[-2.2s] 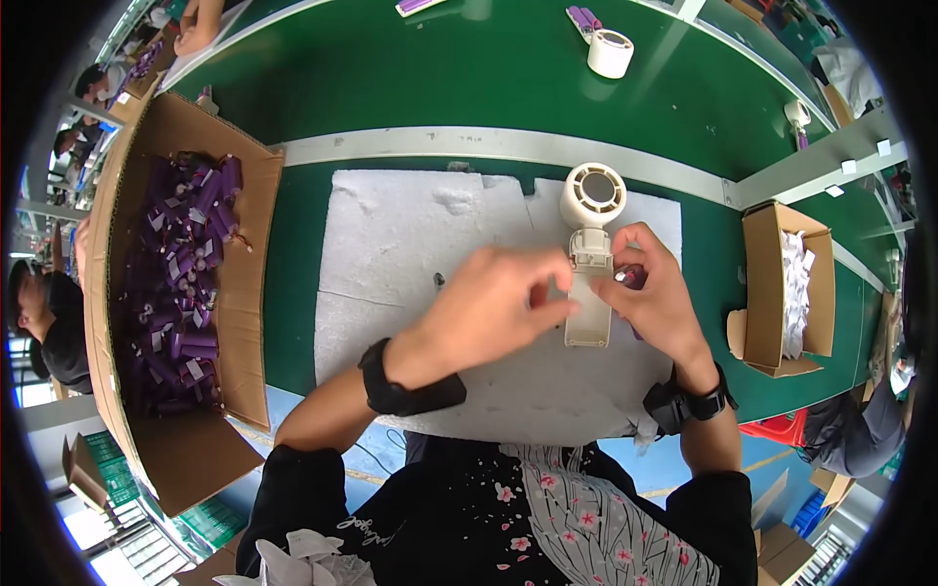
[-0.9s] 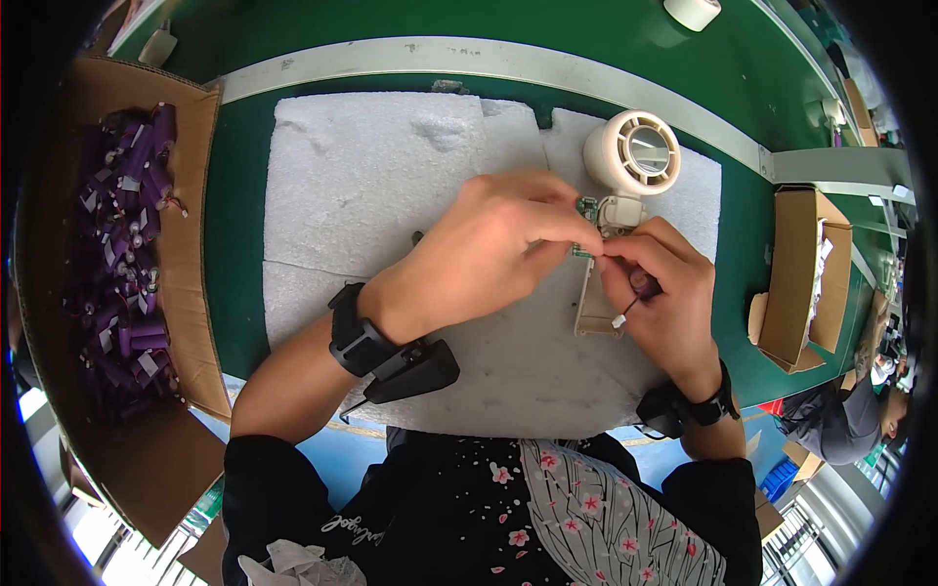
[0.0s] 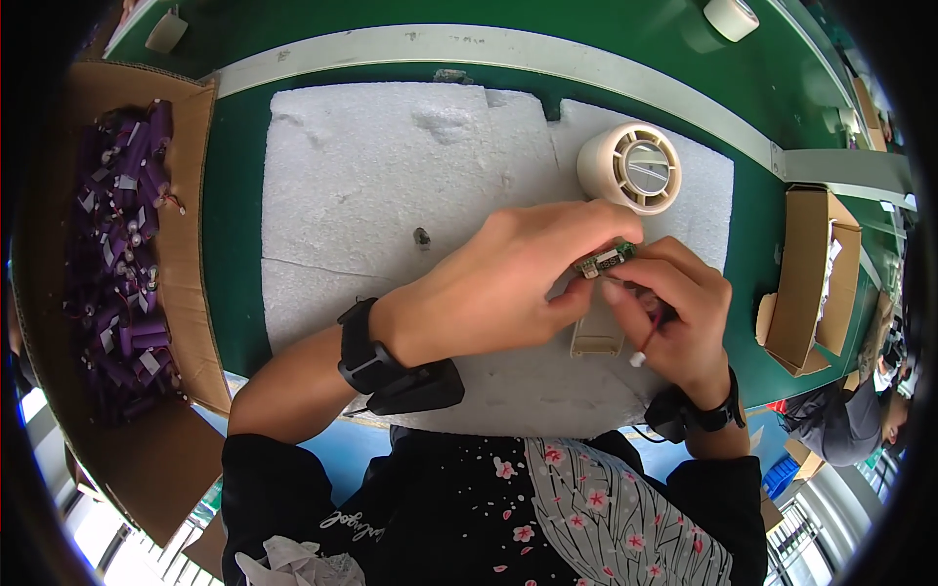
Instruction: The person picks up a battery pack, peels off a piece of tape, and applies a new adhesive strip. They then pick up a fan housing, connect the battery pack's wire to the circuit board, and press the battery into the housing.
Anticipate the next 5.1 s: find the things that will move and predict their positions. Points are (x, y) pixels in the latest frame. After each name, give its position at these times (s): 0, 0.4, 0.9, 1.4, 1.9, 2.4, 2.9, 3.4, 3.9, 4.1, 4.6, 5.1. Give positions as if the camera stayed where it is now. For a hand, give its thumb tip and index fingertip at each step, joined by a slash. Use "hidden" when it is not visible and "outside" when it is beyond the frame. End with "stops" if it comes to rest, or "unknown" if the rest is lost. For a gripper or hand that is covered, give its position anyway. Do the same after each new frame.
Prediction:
cream handheld fan housing with circuit board: (623, 202) (628, 211) (624, 215) (626, 219) (625, 220) (622, 221) (623, 226) (619, 220) (621, 227) (621, 228) (621, 226) (613, 220)
purple battery pack with wire: (660, 306) (668, 294) (677, 283) (677, 292) (674, 285) (682, 277) (691, 306) (686, 295) (682, 284) (684, 285) (678, 328) (676, 317)
left hand: (586, 276)/(638, 234) (593, 277)/(644, 215) (592, 284)/(627, 228) (597, 278)/(621, 234) unknown
right hand: (610, 289)/(615, 268) (616, 281)/(634, 251) (625, 273)/(639, 245) (628, 272)/(636, 248) (627, 270)/(640, 241) (628, 262)/(651, 234) (665, 270)/(669, 224) (666, 252)/(675, 176) (654, 264)/(663, 213) (648, 282)/(658, 259) (650, 296)/(665, 291) (645, 274)/(643, 286)

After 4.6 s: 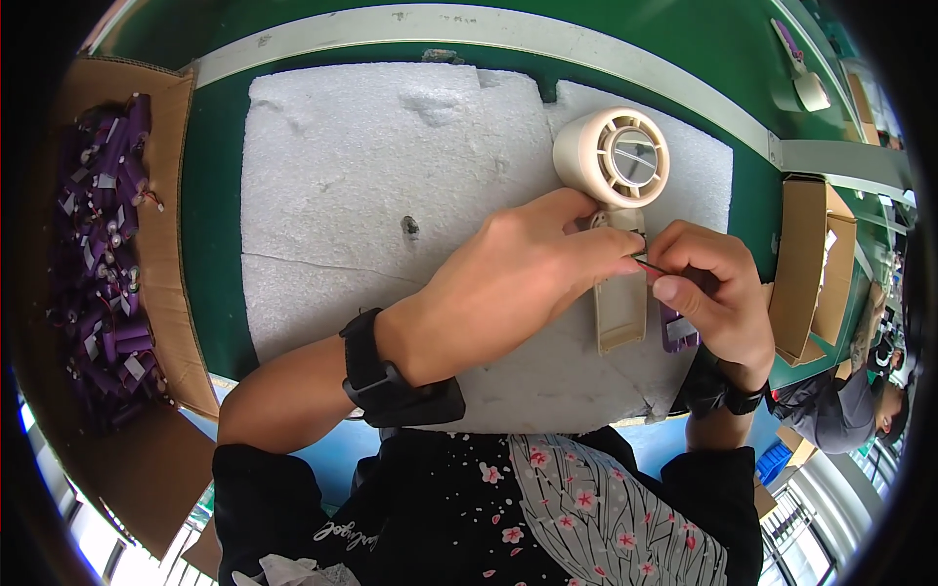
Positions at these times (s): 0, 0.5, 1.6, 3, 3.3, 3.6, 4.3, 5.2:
cream handheld fan housing with circuit board: (620, 214) (612, 207) (614, 205) (616, 209) (614, 204) (614, 204) (609, 181) (592, 170)
purple battery pack with wire: (679, 319) (677, 308) hidden (664, 292) (664, 284) (660, 278) (669, 293) (683, 279)
left hand: (614, 272)/(630, 243) (610, 258)/(621, 232) (588, 266)/(629, 233) (579, 259)/(632, 237) (585, 263)/(631, 239) (584, 264)/(625, 238) (572, 236)/(630, 208) (565, 229)/(614, 190)
right hand: (650, 286)/(665, 281) (645, 264)/(643, 276) (608, 293)/(615, 281) (620, 272)/(640, 233) (620, 268)/(630, 210) (619, 263)/(629, 210) (641, 311)/(648, 224) (707, 369)/(663, 191)

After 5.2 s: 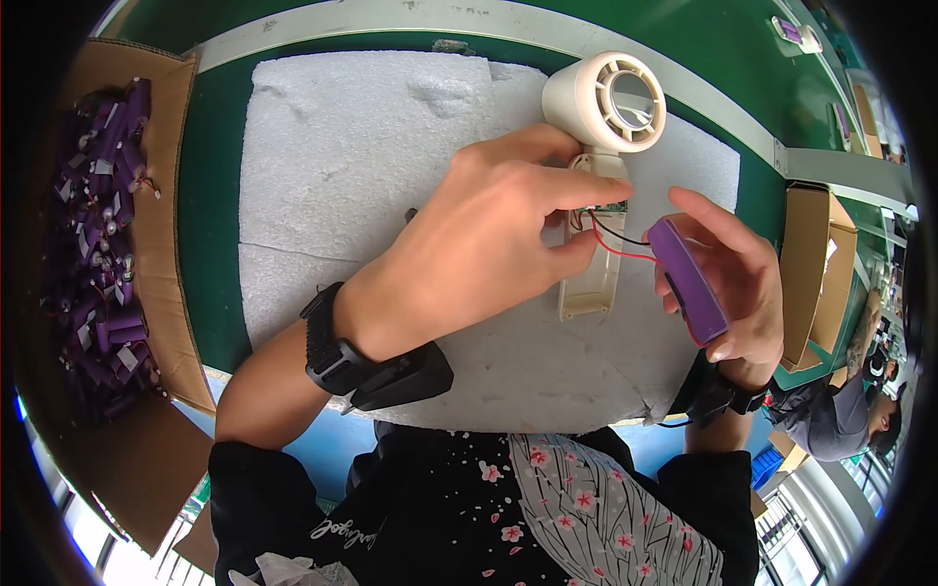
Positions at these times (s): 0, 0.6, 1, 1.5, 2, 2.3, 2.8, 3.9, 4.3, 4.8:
cream handheld fan housing with circuit board: (601, 168) (597, 168) (598, 169) (597, 167) (599, 169) (595, 166) (597, 167) (596, 167) (597, 165) (607, 187)
purple battery pack with wire: (687, 281) (607, 308) (593, 288) (596, 283) (597, 281) (593, 281) (591, 277) (590, 268) (587, 262) (595, 296)
left hand: (571, 227)/(622, 189) (576, 222)/(613, 189) (570, 218)/(618, 190) (565, 215)/(622, 192) (567, 216)/(624, 197) (581, 216)/(623, 192) (584, 215)/(620, 190) (577, 255)/(619, 193) (577, 252)/(616, 188) (590, 273)/(624, 213)
right hand: (710, 371)/(669, 192) (607, 372)/(613, 240) (595, 335)/(605, 251) (604, 336)/(606, 254) (607, 335)/(606, 271) (607, 334)/(609, 271) (602, 328)/(603, 261) (601, 318)/(627, 281) (589, 306)/(622, 247) (598, 270)/(620, 232)

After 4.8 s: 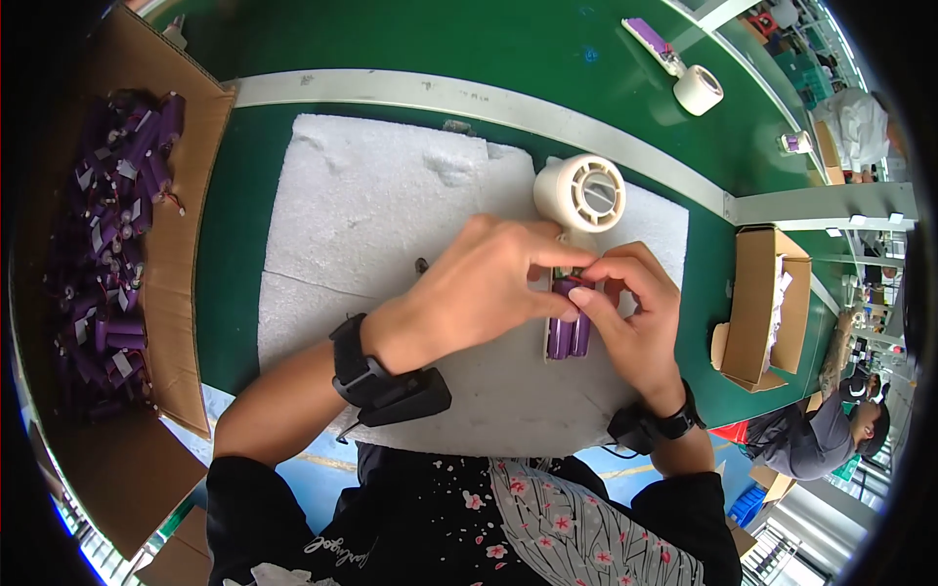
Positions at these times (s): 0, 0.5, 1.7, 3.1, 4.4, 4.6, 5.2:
cream handheld fan housing with circuit board: (576, 237) (557, 250) (675, 7) stops
purple battery pack with wire: (569, 321) (552, 335) (679, 48) stops
purple battery pack with wire: hidden hidden (150, 170) (622, 266) stops
left hand: (563, 311)/(590, 261) (569, 304)/(597, 259) (155, 166)/(159, 157) (649, 301)/(625, 246) (647, 298)/(622, 246) (644, 291)/(622, 243) (645, 301)/(625, 237)
right hand: (570, 311)/(587, 277) (589, 323)/(593, 293) (601, 251)/(604, 245) (611, 306)/(607, 298) (619, 310)/(611, 293) (617, 309)/(608, 284) (624, 299)/(615, 285)

